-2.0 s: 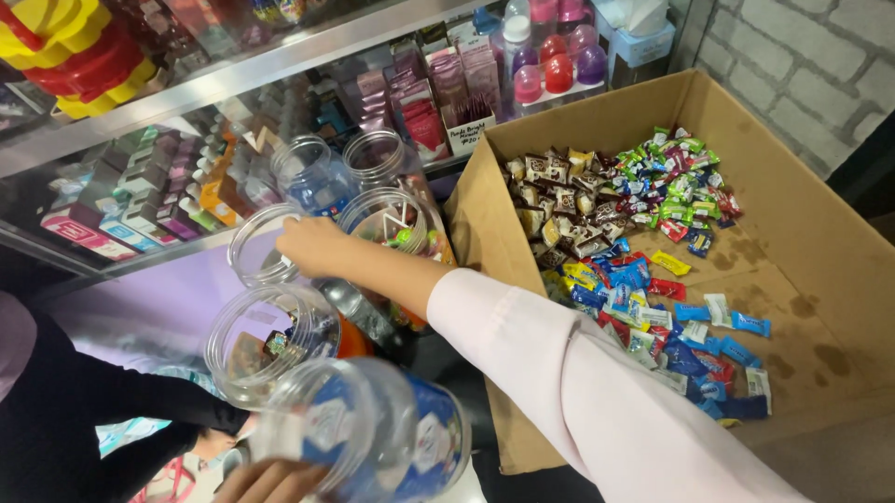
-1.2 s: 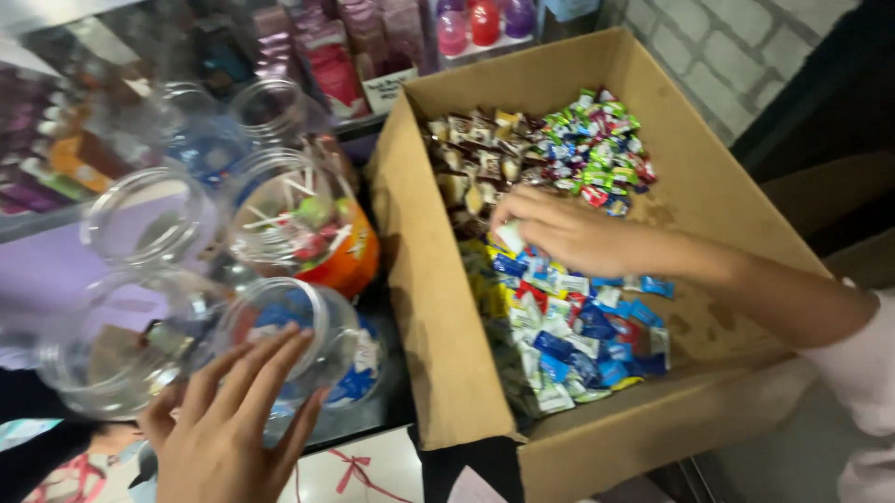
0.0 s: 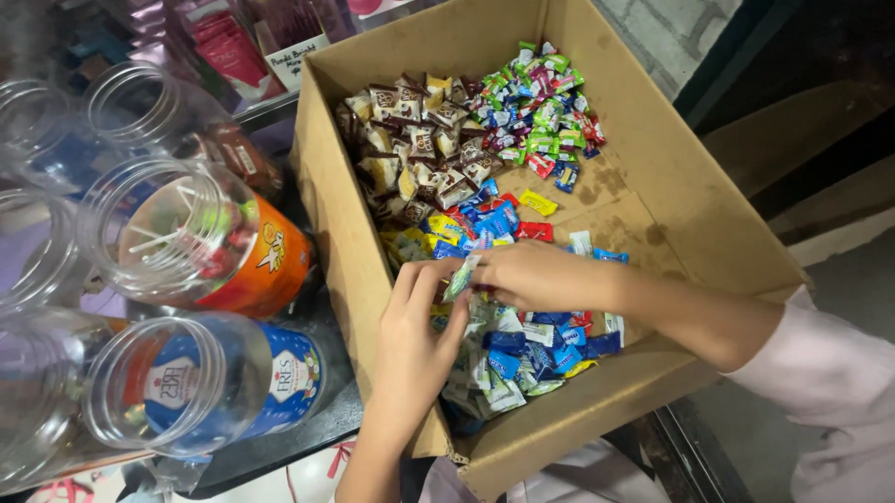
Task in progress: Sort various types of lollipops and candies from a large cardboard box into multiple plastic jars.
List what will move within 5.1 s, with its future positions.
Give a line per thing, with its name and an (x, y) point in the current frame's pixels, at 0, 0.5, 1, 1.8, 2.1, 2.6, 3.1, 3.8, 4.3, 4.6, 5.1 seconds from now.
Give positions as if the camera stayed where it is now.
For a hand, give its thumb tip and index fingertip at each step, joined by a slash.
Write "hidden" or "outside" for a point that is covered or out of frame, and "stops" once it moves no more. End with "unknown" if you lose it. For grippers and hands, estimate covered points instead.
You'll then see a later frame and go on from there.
white and green wrapped candy: (460, 277) (140, 431) hidden hidden hidden hidden hidden hidden hidden hidden hidden
red wrapped candy: hidden (467, 267) (453, 294) (120, 394) hidden hidden hidden hidden hidden hidden hidden
white and green wrapped candy: hidden hidden hidden hidden hidden (459, 271) (455, 269) (112, 385) hidden hidden hidden
white and green wrapped candy: hidden hidden hidden hidden hidden hidden hidden hidden (456, 313) (408, 319) hidden
left hand: (466, 295)/(458, 265) (233, 407)/(189, 401) (304, 380)/(274, 361) (146, 417)/(110, 418) (280, 369)/(253, 344) (458, 290)/(444, 270) (453, 290)/(438, 271) (135, 411)/(78, 396) (449, 338)/(433, 298) (393, 345)/(372, 326) (194, 392)/(162, 382)
right hand: (496, 301)/(481, 286) (466, 285)/(457, 268) (465, 307)/(451, 289) (497, 320)/(460, 312) (476, 315)/(466, 307) (478, 272)/(464, 251) (513, 325)/(499, 304) (480, 314)/(482, 298) (478, 319)/(475, 301) (484, 325)/(477, 303) (508, 353)/(494, 325)

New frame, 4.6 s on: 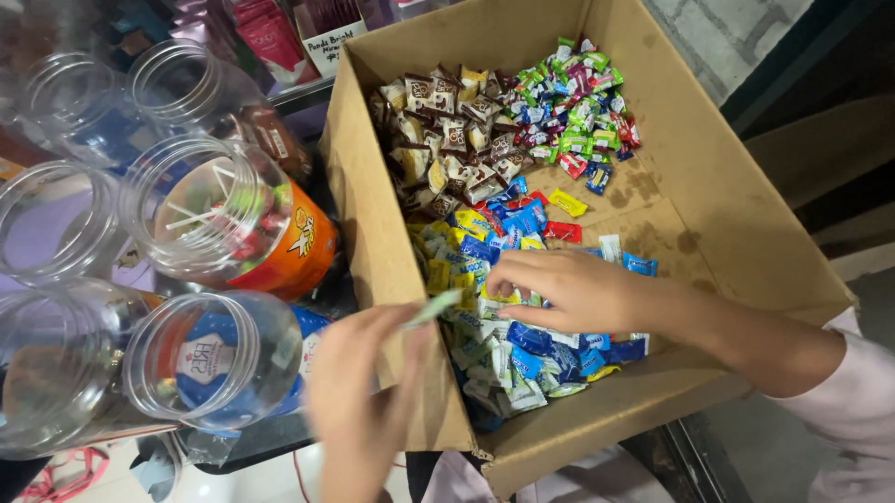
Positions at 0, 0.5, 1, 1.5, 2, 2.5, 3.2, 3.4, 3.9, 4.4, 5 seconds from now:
dark blue wrapped candy: hidden hidden (492, 274) (491, 279) (452, 302) hidden hidden hidden hidden hidden hidden
white and green wrapped candy: hidden hidden hidden hidden hidden (493, 304) (422, 310) (193, 353) hidden hidden hidden
red wrapped candy: hidden hidden hidden hidden hidden hidden hidden hidden (538, 310) (503, 289) (495, 295)
left hand: (418, 333)/(399, 312) (218, 366)/(188, 355) (493, 303)/(476, 258) (488, 301)/(474, 281) (450, 315)/(437, 288) (217, 362)/(156, 345) (404, 345)/(384, 330) (209, 386)/(176, 395) (484, 324)/(468, 287) (512, 307)/(507, 257) (509, 301)/(505, 276)
right hand: (506, 318)/(500, 295) (526, 348)/(514, 319) (504, 291)/(498, 271) (558, 298)/(519, 298) (508, 316)/(499, 294) (503, 322)/(495, 300) (507, 322)/(488, 300) (504, 315)/(489, 301) (548, 313)/(519, 288) (516, 299)/(491, 270) (534, 287)/(506, 257)

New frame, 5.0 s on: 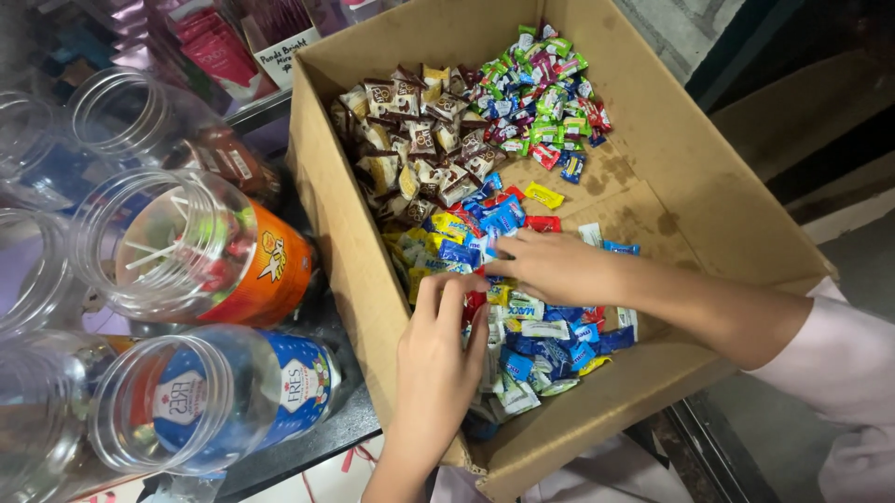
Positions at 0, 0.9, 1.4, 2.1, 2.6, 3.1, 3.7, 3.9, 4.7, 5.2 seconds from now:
red wrapped candy: (473, 303) (109, 445) hidden hidden hidden hidden hidden hidden hidden hidden
dark blue wrapped candy: hidden hidden hidden hidden hidden hidden hidden hidden (468, 294) (444, 305)
left hand: (484, 312)/(477, 287) (153, 417)/(74, 457) (441, 337)/(415, 303) (160, 428)/(135, 422) (484, 308)/(475, 274) (485, 308)/(476, 269) (486, 299)/(472, 274) (483, 300)/(469, 276) (313, 372)/(277, 349) (428, 336)/(412, 320)
right hand: (514, 290)/(483, 262) (490, 297)/(467, 277) (489, 319)/(454, 274) (487, 301)/(471, 289) (513, 317)/(465, 288) (495, 294)/(473, 263) (519, 305)/(493, 285) (511, 298)/(485, 277) (486, 305)/(456, 272) (491, 312)/(462, 280)

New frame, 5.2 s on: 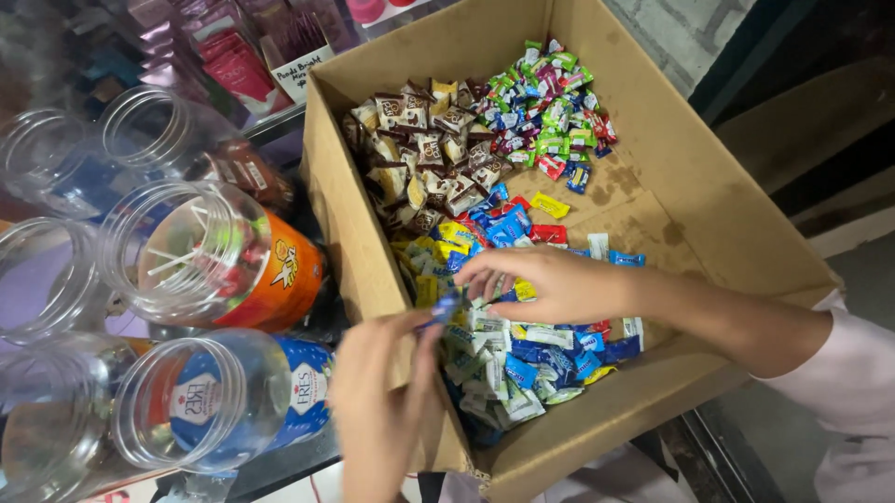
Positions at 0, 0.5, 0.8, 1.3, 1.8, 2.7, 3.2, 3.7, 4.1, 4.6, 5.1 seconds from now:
white and green wrapped candy: hidden hidden hidden (476, 288) (481, 288) (191, 387) hidden hidden hidden hidden hidden
yellow wrapped candy: hidden hidden hidden hidden hidden (486, 297) (478, 317) (184, 385) hidden hidden hidden
white and green wrapped candy: hidden hidden hidden hidden hidden hidden hidden hidden (491, 332) (480, 299) (472, 299)
left hand: (430, 338)/(415, 322) (202, 416)/(183, 413) (454, 330)/(444, 302) (485, 303)/(475, 271) (479, 305)/(472, 282) (177, 415)/(151, 411) (488, 340)/(459, 314) (203, 410)/(174, 421) (308, 371)/(287, 349) (475, 324)/(466, 280) (468, 314)/(462, 298)
right hand: (493, 316)/(465, 284) (498, 322)/(472, 303) (503, 333)/(469, 300) (495, 298)/(475, 274) (535, 297)/(517, 276) (485, 313)/(490, 302) (486, 301)/(479, 294) (491, 325)/(485, 308) (504, 350)/(494, 321) (498, 303)/(484, 287) (531, 289)/(496, 286)

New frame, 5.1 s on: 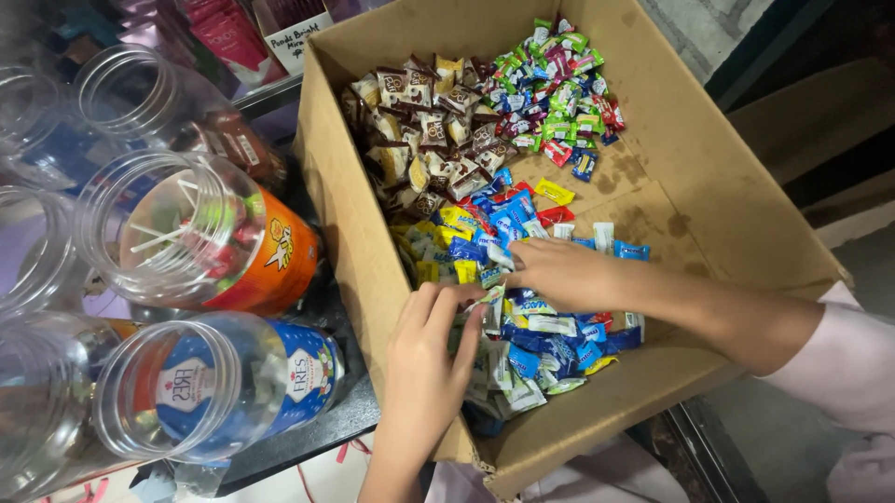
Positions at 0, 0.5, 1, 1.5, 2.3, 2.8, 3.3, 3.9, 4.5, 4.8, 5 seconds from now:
white and green wrapped candy: (485, 298) (483, 299) (146, 419) hidden hidden hidden hidden hidden hidden hidden hidden
white and green wrapped candy: hidden hidden hidden hidden hidden hidden (487, 312) (484, 316) (154, 451) hidden hidden
left hand: (481, 313)/(476, 296) (473, 321)/(467, 304) (148, 459)/(132, 429) (478, 356)/(463, 318) (207, 393)/(185, 396) (490, 335)/(493, 307) (492, 331)/(488, 305) (490, 329)/(483, 305) (180, 447)/(147, 459) (211, 406)/(162, 400) (405, 359)/(386, 326)
right hand: (538, 285)/(503, 282) (507, 293)/(494, 274) (512, 327)/(503, 307) (498, 324)/(484, 297) (519, 320)/(489, 302) (521, 327)/(498, 301) (510, 307)/(479, 293) (516, 311)/(510, 294) (508, 309)/(513, 295) (502, 309)/(502, 295) (502, 316)/(495, 306)

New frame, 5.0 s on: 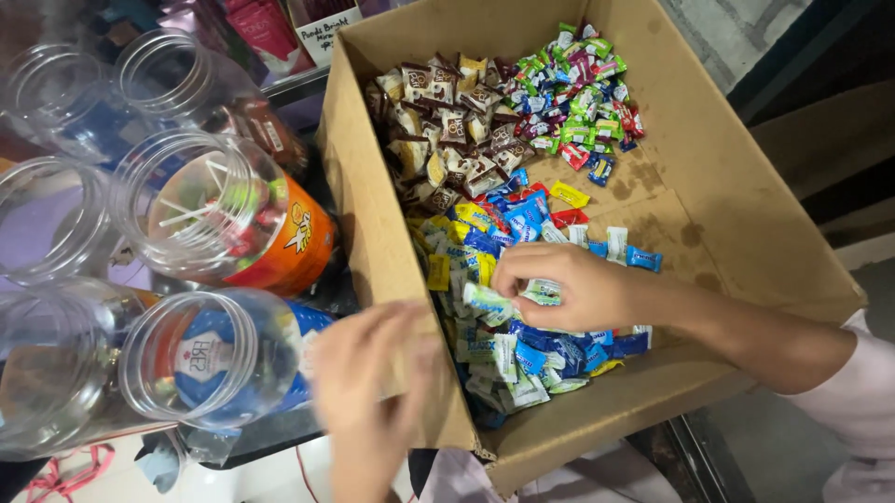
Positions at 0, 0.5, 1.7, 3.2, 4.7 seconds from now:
white and green wrapped candy: (488, 300) (358, 336) hidden hidden hidden
white and green wrapped candy: hidden hidden (502, 295) (299, 346) hidden
white Maxx wrapped candy: hidden hidden (557, 304) (509, 288) hidden
left hand: (424, 343)/(408, 309) (344, 361)/(324, 357) (509, 305)/(504, 274) (317, 348)/(281, 344) (402, 335)/(391, 312)
right hand: (519, 307)/(513, 298) (505, 304)/(501, 295) (514, 297)/(490, 260) (512, 306)/(506, 284) (521, 295)/(484, 273)

